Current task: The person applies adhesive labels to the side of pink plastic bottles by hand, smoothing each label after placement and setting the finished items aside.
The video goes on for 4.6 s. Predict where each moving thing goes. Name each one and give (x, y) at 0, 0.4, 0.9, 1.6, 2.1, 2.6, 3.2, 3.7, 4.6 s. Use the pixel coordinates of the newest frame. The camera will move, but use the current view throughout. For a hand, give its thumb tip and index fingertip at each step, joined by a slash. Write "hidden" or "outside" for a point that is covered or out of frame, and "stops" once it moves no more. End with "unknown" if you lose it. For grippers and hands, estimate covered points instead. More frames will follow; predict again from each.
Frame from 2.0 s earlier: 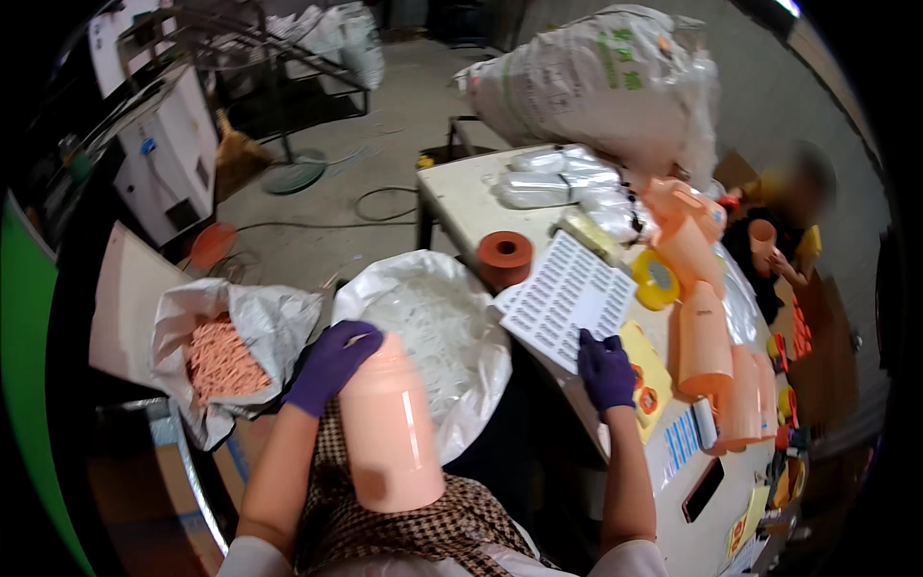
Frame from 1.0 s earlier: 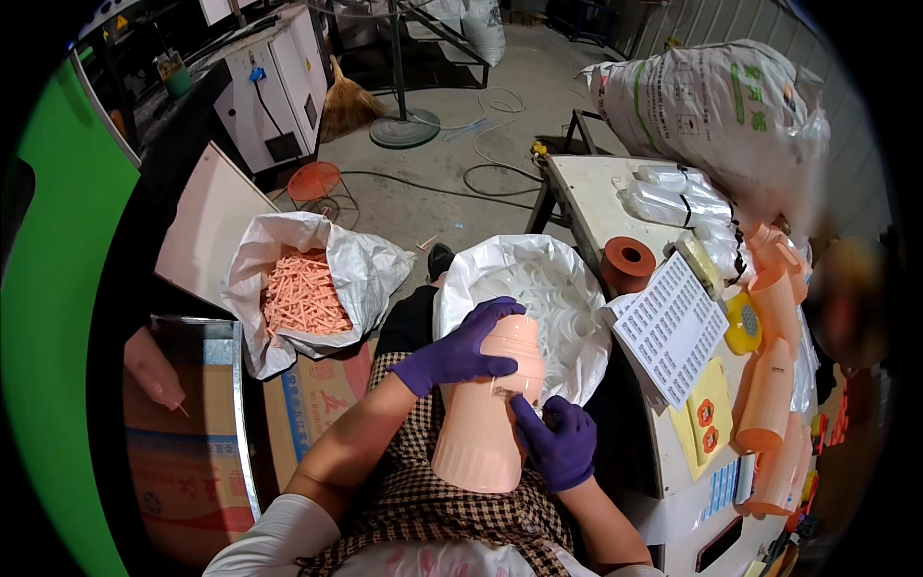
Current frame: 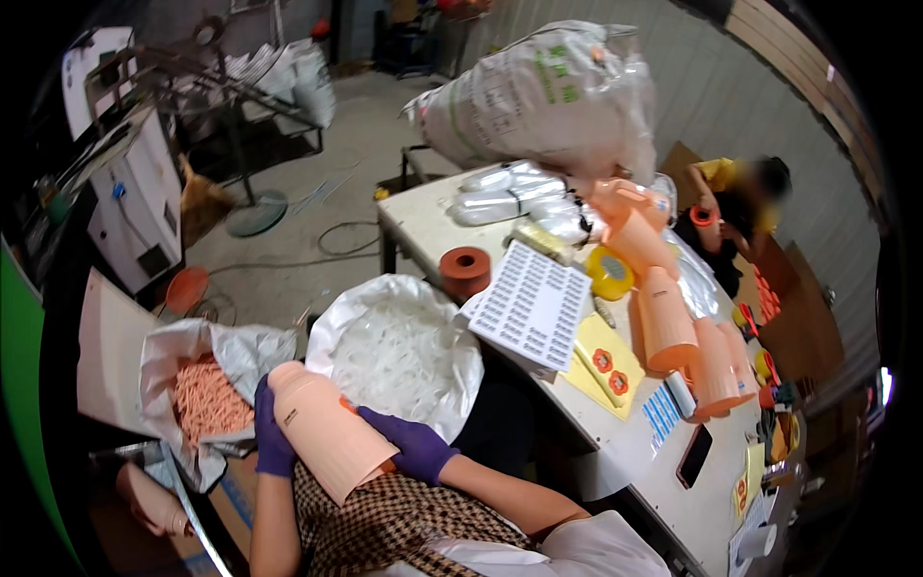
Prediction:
pink plastic bottle with handle: (329, 430) (631, 273) hidden hidden hidden hidden hidden hidden hidden
pink plastic bottle with handle: (151, 499) (151, 499) (151, 499) (153, 511) (173, 539) (179, 532) (168, 520) (170, 513) (276, 446)
left hand: (286, 398)/(286, 378) (298, 426)/(303, 410) (241, 450)/(225, 436) (183, 532)/(192, 534) (159, 557)/(154, 549) (196, 527)/(164, 518) (183, 518)/(142, 503) (183, 512)/(142, 504) (327, 472)/(284, 427)
right hand: (387, 455)/(369, 407) (626, 332)/(614, 314) (552, 335)/(534, 320) (475, 393)/(467, 381) (427, 431)/(420, 418) (417, 468)/(407, 455) (400, 500)/(382, 483) (398, 493)/(381, 478) (323, 483)/(301, 463)

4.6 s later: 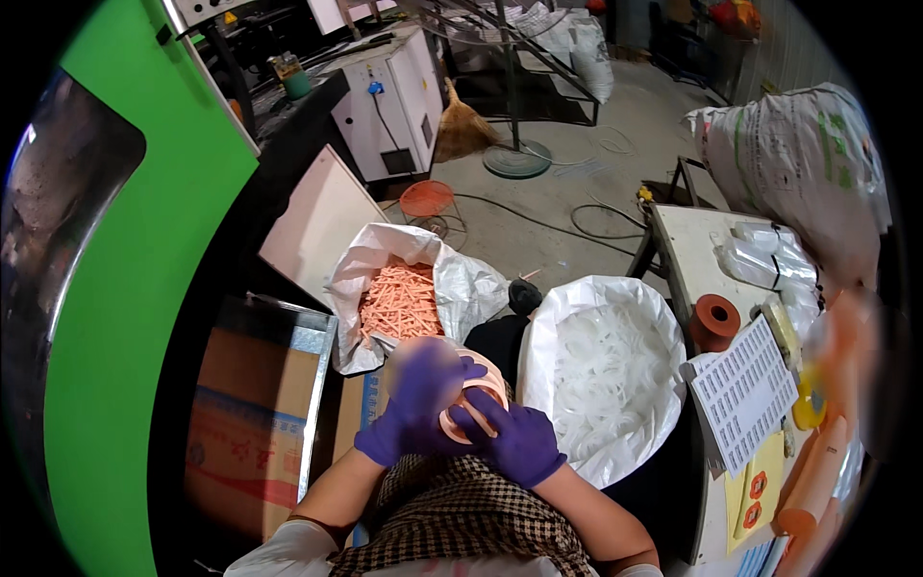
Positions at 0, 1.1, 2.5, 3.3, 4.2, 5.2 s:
pink plastic bottle with handle: (459, 389) (392, 298) (600, 392) (618, 411) (593, 415) (587, 449)
left hand: (482, 432)/(474, 373) (393, 331)/(306, 262) (589, 447)/(624, 394) (521, 495)/(542, 504) (542, 497)/(573, 516) (561, 364)/(564, 356)
right hand: (468, 435)/(462, 409) (605, 397)/(602, 382) (580, 430)/(581, 418) outside (617, 365)/(620, 374) (756, 476)/(766, 476)

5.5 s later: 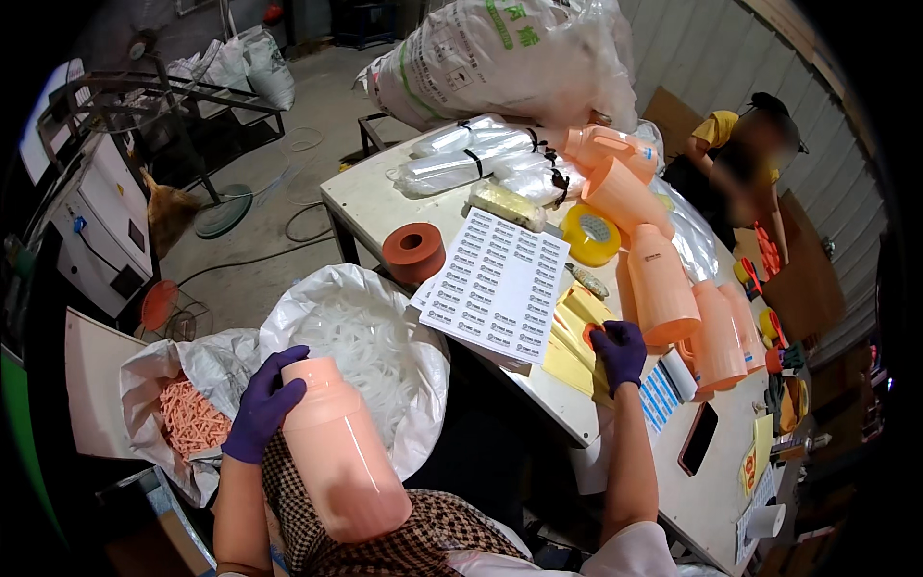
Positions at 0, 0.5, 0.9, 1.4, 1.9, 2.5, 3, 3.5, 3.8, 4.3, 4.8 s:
pink plastic bottle with handle: (342, 452) (338, 455) (341, 454) (350, 450) (349, 453) (329, 458) (341, 454) (349, 450) (375, 443) (369, 443) (362, 445)
small knife with wrapped handle: (587, 280) (587, 280) (587, 280) (587, 280) (587, 280) (587, 280) (588, 269) (545, 270) (494, 322) (375, 431) (401, 433)
orange flower-shaped sticker: (593, 336) (592, 336) (589, 356) (383, 486) (306, 480) (346, 465) hidden hidden hidden hidden hidden
left hand: (301, 383)/(306, 357) (283, 377)/(293, 361) (285, 380)/(293, 364) (271, 381)/(298, 365) (265, 384)/(285, 375) (246, 386)/(275, 369) (296, 382)/(301, 365) (305, 374)/(310, 359) (327, 369)/(326, 351) (327, 377)/(322, 348) (337, 435)/(308, 355)
right hand: (594, 334)/(605, 329) (598, 334)/(605, 328) (614, 328)/(611, 318) (426, 451)/(416, 384) (347, 464)/(330, 394) (447, 508)/(432, 492) (586, 277)/(594, 261) (537, 273)/(539, 266) (561, 256)/(560, 248) (378, 446)/(346, 435) (403, 448)/(376, 428)

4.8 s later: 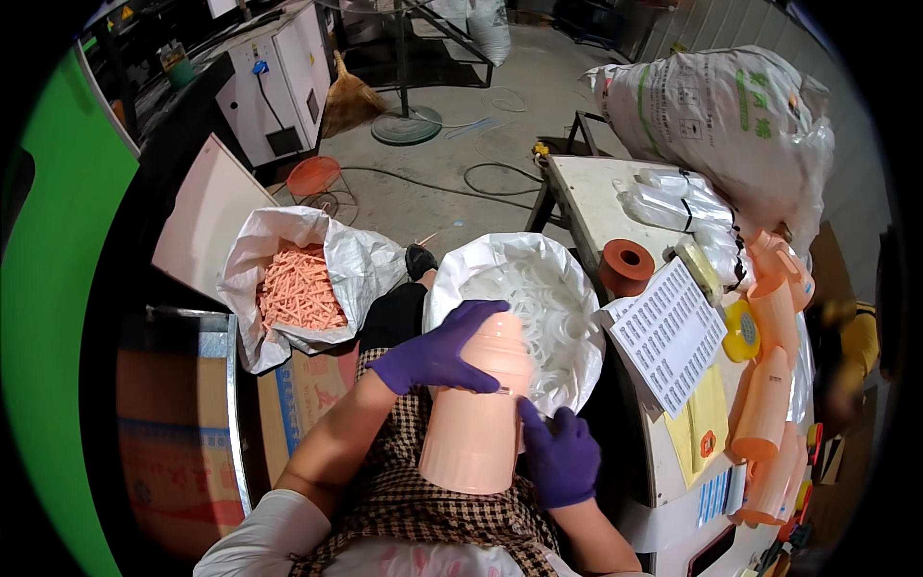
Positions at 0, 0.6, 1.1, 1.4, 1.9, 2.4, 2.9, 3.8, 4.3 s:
pink plastic bottle with handle: (479, 407) (545, 432) (810, 404) stops
small knife with wrapped handle: (542, 417) (706, 447) stops
clear label with black logo: (506, 391) (568, 466) hidden hidden hidden hidden hidden hidden hidden
left hand: (491, 391)/(504, 306) (590, 455)/(653, 391) (487, 394)/(496, 373) (459, 396)/(465, 378) (447, 398)/(459, 382) (454, 399)/(467, 383) (450, 399)/(464, 383) (465, 403)/(475, 389) (491, 407)/(500, 380)
right hand: (536, 431)/(534, 402) (625, 423)/(639, 387) (761, 483)/(773, 463) (557, 491)/(556, 489) (523, 487)/(523, 491) (600, 533)/(594, 533) (524, 501)/(521, 500) (498, 484)/(497, 485) (574, 474)/(575, 469)

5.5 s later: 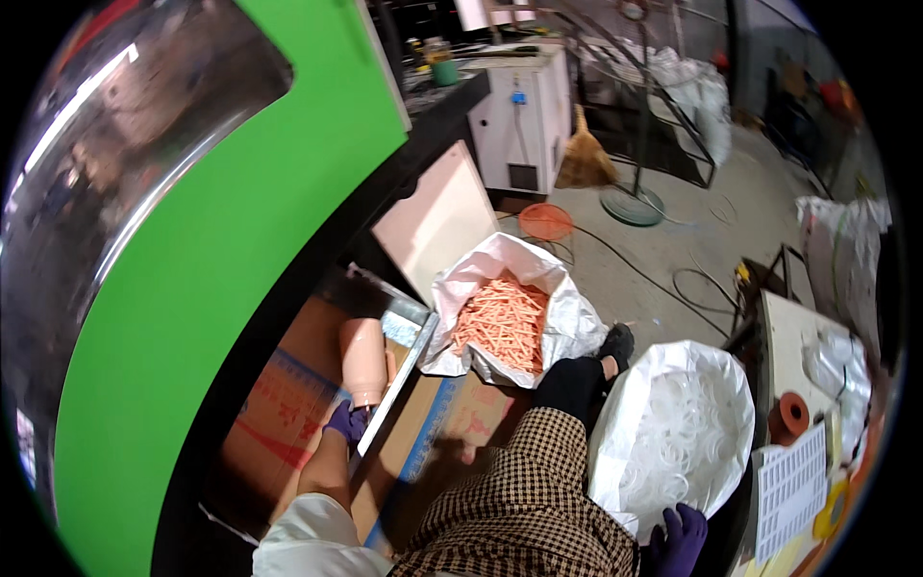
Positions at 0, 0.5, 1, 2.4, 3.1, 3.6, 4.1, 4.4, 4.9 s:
pink plastic bottle with handle: (363, 359) (357, 356) (344, 353) (471, 264) (563, 420) (563, 415) (653, 406) (643, 470) (653, 473)
left hand: (342, 399)/(352, 408) (313, 358)/(316, 364) (363, 357)/(339, 337) (470, 269)/(405, 210) (557, 455)/(563, 401) (572, 490)/(594, 430) (566, 511)/(599, 489) (551, 525)/(575, 521) (573, 504)/(593, 523)
right hand: (659, 528)/(669, 508) (650, 529)/(655, 515) (636, 543)/(646, 526) (640, 499)/(656, 492) (591, 491)/(587, 477) (565, 473)/(563, 455) (624, 565)/(645, 543) unknown

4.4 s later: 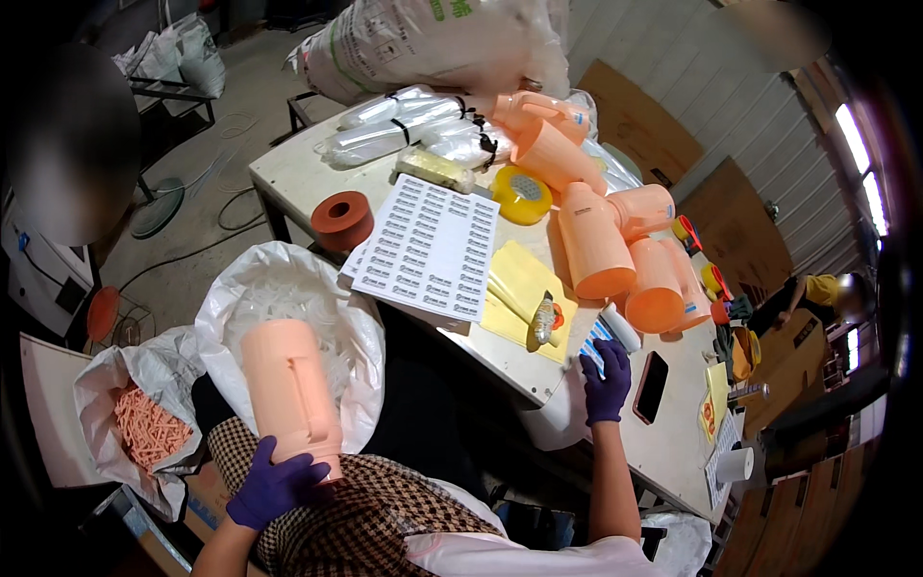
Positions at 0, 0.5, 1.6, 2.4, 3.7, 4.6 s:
pink plastic bottle with handle: (293, 400) (297, 397) (256, 412) (309, 406) (315, 423) (302, 430)
small knife with wrapped handle: (542, 319) (542, 319) (542, 319) (543, 307) (369, 389) (318, 407)
clear label with black logo: hidden hidden hidden hidden (346, 387) (291, 408)
small blue and white label: hidden (581, 358) (285, 331) hidden hidden hidden
left hand: (320, 498)/(320, 479) (300, 474)/(327, 466) (241, 485)/(208, 447) (312, 334)/(308, 305) (282, 344)/(280, 338) (290, 326)/(280, 343)
right hand: (581, 361)/(592, 345) (575, 361)/(581, 357) (289, 324)/(292, 302) (534, 315)/(540, 288) (374, 408)/(357, 384) (322, 420)/(295, 407)

